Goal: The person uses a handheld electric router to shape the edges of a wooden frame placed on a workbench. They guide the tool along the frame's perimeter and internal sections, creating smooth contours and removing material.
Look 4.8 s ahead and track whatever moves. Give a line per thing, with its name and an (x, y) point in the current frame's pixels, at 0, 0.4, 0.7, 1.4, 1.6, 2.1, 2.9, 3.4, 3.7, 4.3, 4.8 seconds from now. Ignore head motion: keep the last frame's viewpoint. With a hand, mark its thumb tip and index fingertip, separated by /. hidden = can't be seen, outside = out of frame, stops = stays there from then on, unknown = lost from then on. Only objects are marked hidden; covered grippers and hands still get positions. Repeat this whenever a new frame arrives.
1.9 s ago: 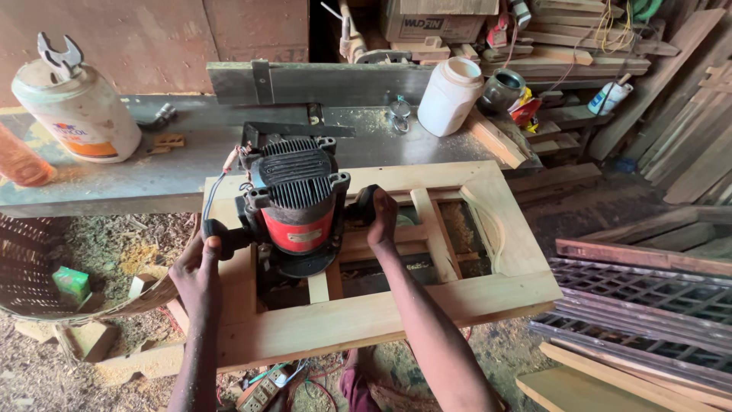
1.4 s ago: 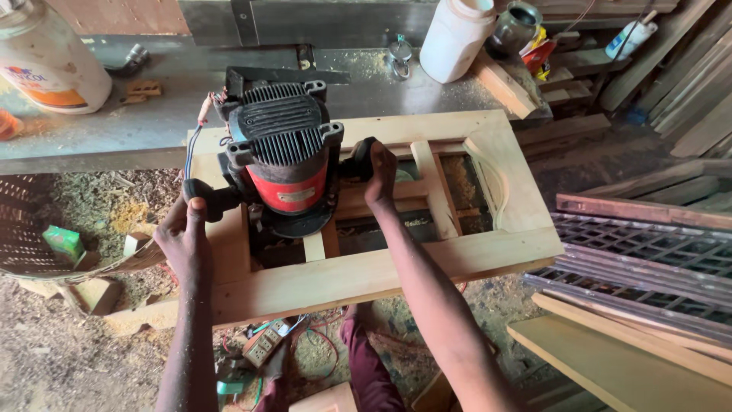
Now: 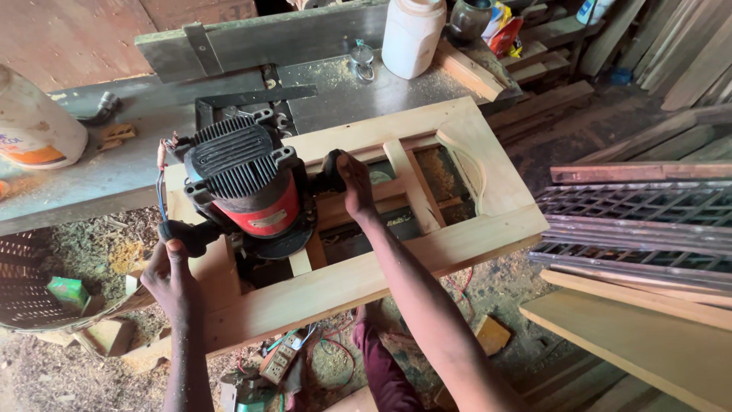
red and black electric router: (248, 188) (248, 187) (248, 188) (249, 191) (246, 192) (250, 195) (249, 196) (251, 199) (256, 200) (254, 201) (239, 209)
left hand: (172, 239)/(191, 237) (173, 243)/(192, 237) (175, 242)/(193, 238) (177, 247)/(194, 238) (178, 246)/(195, 241) (184, 250)/(197, 245) (183, 251)/(198, 246) (179, 252)/(193, 245) (182, 253)/(196, 245) (185, 254)/(204, 247) (171, 261)/(192, 254)
right hand: (341, 159)/(329, 171) (342, 158)/(332, 174) (342, 159)/(332, 173) (343, 162)/(333, 176) (342, 161)/(334, 177) (346, 162)/(334, 178) (344, 164)/(334, 179) (345, 166)/(332, 181) (350, 168)/(332, 177) (345, 164)/(333, 176) (332, 175)/(333, 188)

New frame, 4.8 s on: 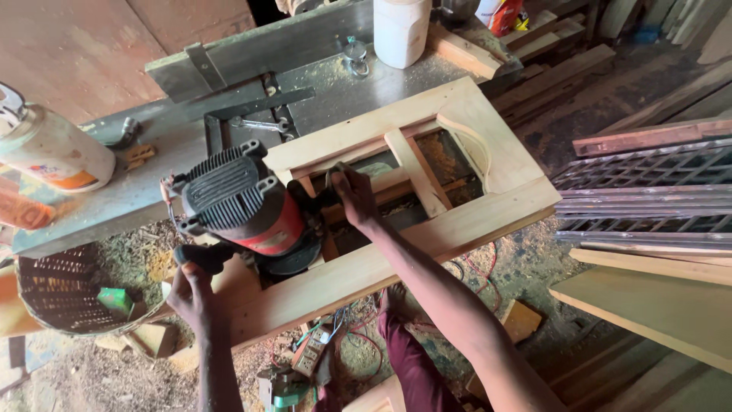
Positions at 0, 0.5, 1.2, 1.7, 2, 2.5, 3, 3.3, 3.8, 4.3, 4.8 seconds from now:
red and black electric router: (247, 213) (253, 212) (274, 227) (277, 217) (269, 209) (262, 194) (254, 180) (250, 171) (250, 170) (253, 189) (258, 209)
left hand: (187, 267)/(209, 258) (192, 261)/(214, 251) (204, 275)/(221, 261) (213, 268)/(224, 255) (210, 259)/(223, 249) (202, 245)/(216, 236) (201, 236)/(216, 234) (199, 232)/(215, 230) (198, 230)/(215, 226) (206, 248)/(222, 245) (210, 268)/(224, 262)
right hand: (334, 172)/(337, 185) (344, 181)/(345, 189) (366, 201)/(360, 210) (366, 184)/(366, 201) (358, 174)/(361, 191) (351, 158)/(351, 177) (345, 145)/(347, 165) (341, 140)/(343, 162) (343, 139)/(345, 160) (342, 152)/(345, 173) (347, 168)/(346, 184)

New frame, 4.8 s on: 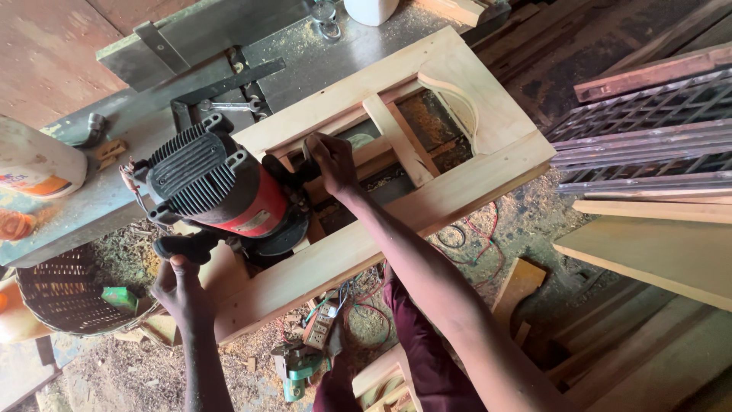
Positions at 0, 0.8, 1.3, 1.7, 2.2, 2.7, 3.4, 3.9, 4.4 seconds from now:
red and black electric router: (220, 192) (234, 201) (232, 206) (240, 207) (239, 212) (237, 211) (246, 218) (250, 222) (253, 222)
left hand: (175, 260)/(194, 251) (185, 267)/(202, 255) (184, 273)/(202, 262) (183, 272)/(199, 260) (184, 272)/(201, 265) (176, 270)/(194, 257) (187, 279)/(202, 265) (189, 283)/(203, 268) (180, 263)/(203, 251)
right hand: (312, 139)/(316, 157) (323, 149)/(326, 166) (321, 152)/(326, 170) (325, 156)/(334, 175) (328, 162)/(329, 180) (329, 165)/(322, 181) (334, 173)/(326, 181) (338, 180)/(329, 180) (350, 204)/(349, 208)

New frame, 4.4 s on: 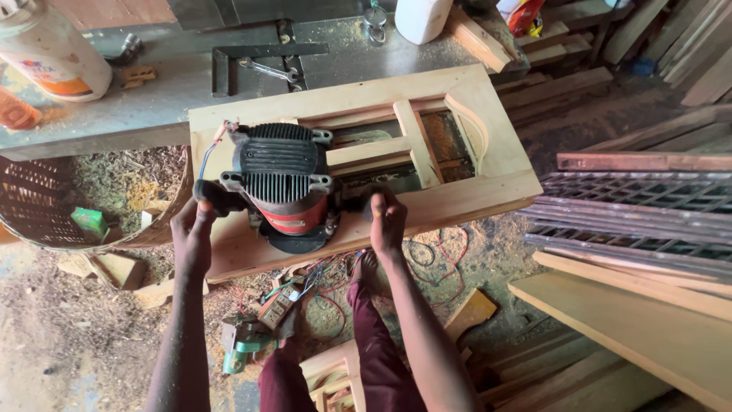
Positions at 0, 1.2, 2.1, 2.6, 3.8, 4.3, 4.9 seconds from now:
red and black electric router: (281, 185) (280, 179) (284, 189) (287, 172) (280, 175) (281, 174) (279, 182)
left hand: (205, 202)/(221, 199) (212, 135)/(226, 141) (204, 192)/(206, 197) (207, 214)/(191, 198) (201, 205)/(187, 199) (202, 209)/(185, 199) (205, 212)/(191, 214)
right hand: (377, 195)/(368, 199) (341, 222)/(339, 228) (358, 193)/(354, 197) (348, 174)/(348, 175) (344, 175)/(347, 170) (340, 174)/(342, 170) (340, 179)/(346, 181)

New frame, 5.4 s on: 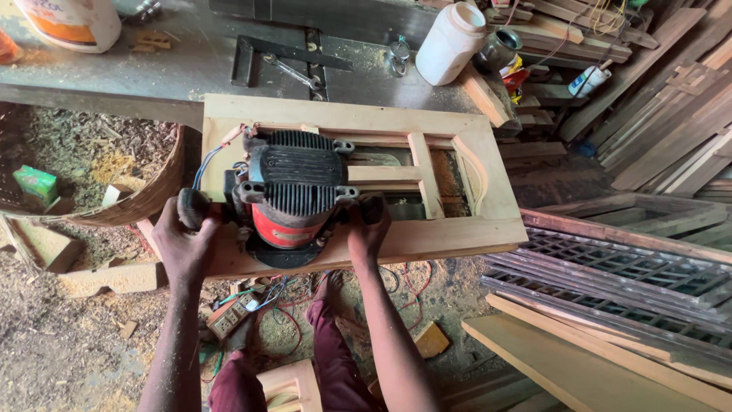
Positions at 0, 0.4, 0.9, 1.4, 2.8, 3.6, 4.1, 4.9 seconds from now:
red and black electric router: (291, 196) (289, 194) (286, 192) (281, 197) (276, 194) (276, 196) (276, 194) (301, 187)
left hand: (211, 217)/(201, 202) (214, 212)/(201, 205) (212, 212)/(196, 207) (211, 210)/(193, 213) (200, 195)/(197, 187) (214, 169)/(194, 157) (206, 174)/(192, 163) (227, 172)/(207, 162)
right hand: (352, 203)/(357, 207) (351, 201)/(356, 206) (349, 200)/(354, 206) (347, 197)/(352, 208) (340, 222)/(348, 222) (310, 262)/(323, 265) (317, 255)/(332, 259) (342, 244)/(357, 241)

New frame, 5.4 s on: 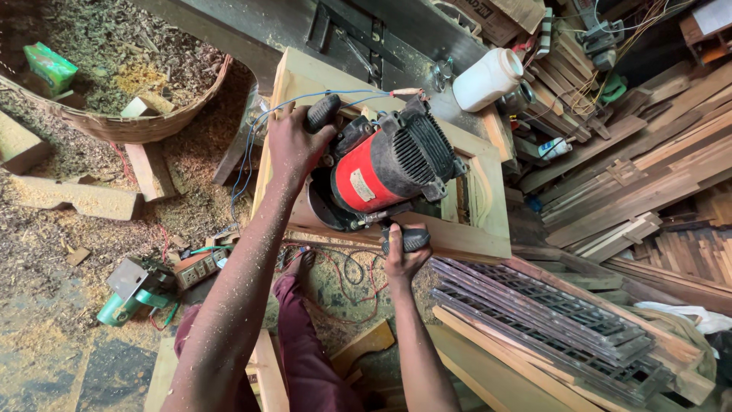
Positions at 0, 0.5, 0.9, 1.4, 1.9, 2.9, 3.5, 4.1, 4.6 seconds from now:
red and black electric router: (381, 168) (385, 169) (393, 172) (397, 170) (393, 163) (395, 154) (394, 165) (396, 169) (395, 175)
left hand: (331, 132)/(313, 115) (332, 131)/(313, 117) (336, 134)/(318, 113) (336, 131)/(328, 111) (328, 139)/(317, 124) (329, 132)/(312, 122) (330, 144)/(317, 128) (330, 154)/(313, 137) (323, 162)/(277, 136)
right hand: (395, 226)/(399, 230) (398, 224)/(402, 225) (410, 224)/(413, 222) (414, 228)/(433, 212) (420, 203)/(434, 185) (421, 194)/(429, 191) (429, 197)/(448, 186) (425, 196)/(444, 183) (423, 199)/(426, 198)

